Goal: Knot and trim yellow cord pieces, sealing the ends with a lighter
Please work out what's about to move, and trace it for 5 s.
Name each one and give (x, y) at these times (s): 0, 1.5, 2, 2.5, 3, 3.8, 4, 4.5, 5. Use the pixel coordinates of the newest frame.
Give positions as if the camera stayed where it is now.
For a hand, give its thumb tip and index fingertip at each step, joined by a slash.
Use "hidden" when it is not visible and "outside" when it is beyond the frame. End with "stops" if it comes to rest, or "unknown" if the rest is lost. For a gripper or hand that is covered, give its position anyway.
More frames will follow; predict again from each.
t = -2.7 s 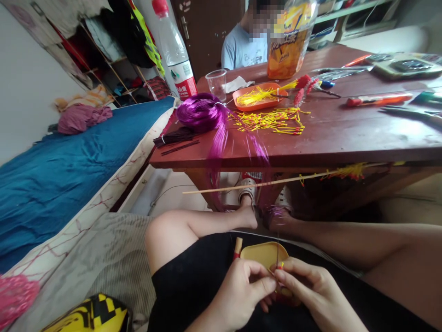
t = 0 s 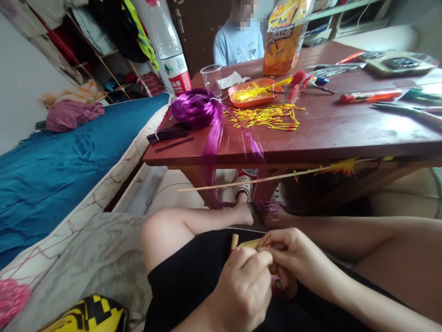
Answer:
thin wire with yellow cord: (266, 255) (266, 248) (267, 244) (267, 255) (268, 244) (268, 248) (265, 244) (273, 261) (272, 248)
left hand: (265, 278)/(276, 286) (264, 261)/(273, 272) (269, 267)/(277, 271) (265, 258)/(260, 260) (263, 265)/(273, 270) (263, 254)/(271, 267) (267, 271)/(276, 276) (278, 267)/(272, 269) (265, 262)/(272, 279)
right hand: (253, 247)/(260, 261) (263, 245)/(268, 256) (260, 242)/(269, 249) (284, 279)/(266, 273) (254, 237)/(263, 250) (258, 239)/(265, 254) (257, 236)/(265, 253) (298, 274)/(273, 285) (266, 241)/(267, 250)

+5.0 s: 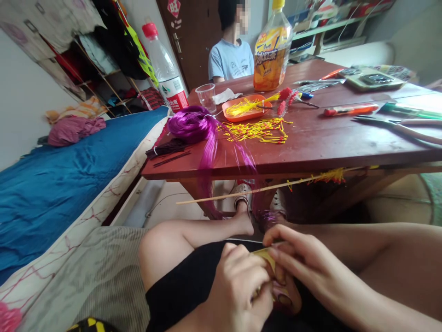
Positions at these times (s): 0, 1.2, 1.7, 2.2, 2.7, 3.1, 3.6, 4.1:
thin wire with yellow cord: (271, 261) (274, 278) (271, 278) (267, 270) (264, 266) (265, 271) (266, 268) (267, 264)
left hand: (265, 276)/(272, 294) (278, 294)/(272, 293) (281, 292)/(273, 288) (259, 273)/(267, 289) (254, 268)/(265, 278) (277, 266)/(264, 282) (277, 275)/(272, 286) (259, 272)/(269, 287)
right hand: (264, 254)/(266, 264) (303, 306)/(268, 300) (283, 280)/(288, 305) (271, 272)/(270, 284) (272, 271)/(268, 284) (276, 280)/(265, 290) (262, 257)/(269, 276) (259, 258)/(268, 271)

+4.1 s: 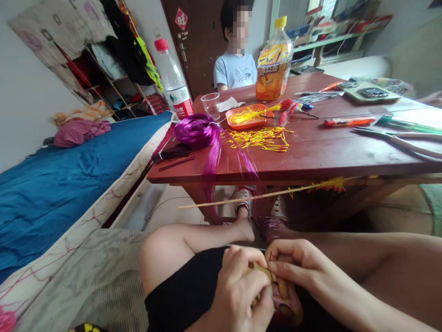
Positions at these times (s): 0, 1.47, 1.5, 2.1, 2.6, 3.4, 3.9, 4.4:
thin wire with yellow cord: (269, 270) (271, 283) (271, 284) (270, 268) (281, 302) (275, 260) (264, 256) (266, 272)
left hand: (261, 278)/(271, 294) (271, 290)/(270, 287) (271, 290)/(268, 285) (267, 274)/(278, 287) outside (266, 275)/(275, 288) (256, 261)/(267, 270) (257, 275)/(264, 277)
right hand: (262, 264)/(270, 277) (291, 296)/(267, 299) (297, 306)/(268, 304) (265, 264)/(275, 284) (279, 300)/(282, 320) (270, 266)/(271, 263) (272, 256)/(265, 271) (263, 270)/(272, 282)

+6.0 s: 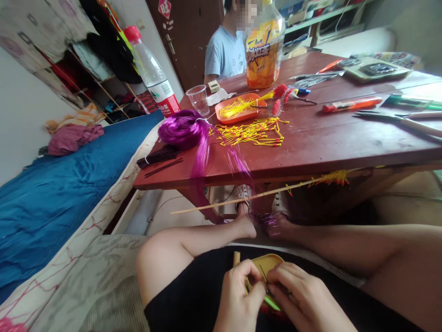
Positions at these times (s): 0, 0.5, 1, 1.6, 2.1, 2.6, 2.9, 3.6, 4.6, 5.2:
left hand: (260, 283)/(264, 292) (262, 286)/(268, 290) (256, 287)/(268, 294) (262, 283)/(268, 290) (262, 283)/(266, 292) (259, 290)/(264, 298) (265, 270)/(262, 274) (270, 278)/(262, 280) (267, 276)/(261, 274) (263, 273)/(267, 289)
right hand: (270, 282)/(267, 295) (270, 282)/(273, 297) (270, 286)/(270, 298) (266, 284)/(273, 298) (267, 284)/(272, 298) (271, 288)/(269, 299) (273, 286)/(267, 295) (281, 278)/(268, 274) (278, 289)/(264, 289) (272, 287)/(274, 300)

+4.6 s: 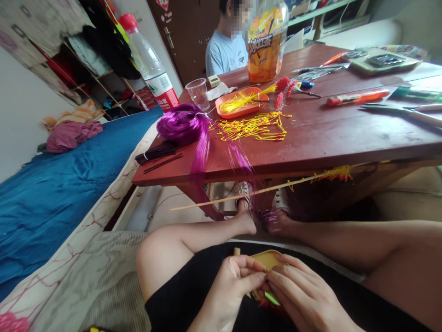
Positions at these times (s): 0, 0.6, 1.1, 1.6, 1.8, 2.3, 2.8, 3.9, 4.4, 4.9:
left hand: (267, 272)/(260, 269) (263, 269)/(267, 284) (256, 270)/(265, 285) (276, 297)/(283, 309) (274, 283)/(273, 301) (275, 297)/(273, 316) (270, 296)/(268, 299) (261, 280)/(264, 309) (264, 273)/(265, 287) (279, 295)/(272, 296)
right hand: (278, 285)/(264, 285) (271, 283)/(273, 295) (266, 275)/(265, 290) (266, 272)/(269, 292) (268, 278)/(269, 298) (268, 286)/(263, 286) (262, 282)/(264, 299) (263, 291)/(267, 305) (266, 277)/(274, 303) (269, 277)/(270, 292)

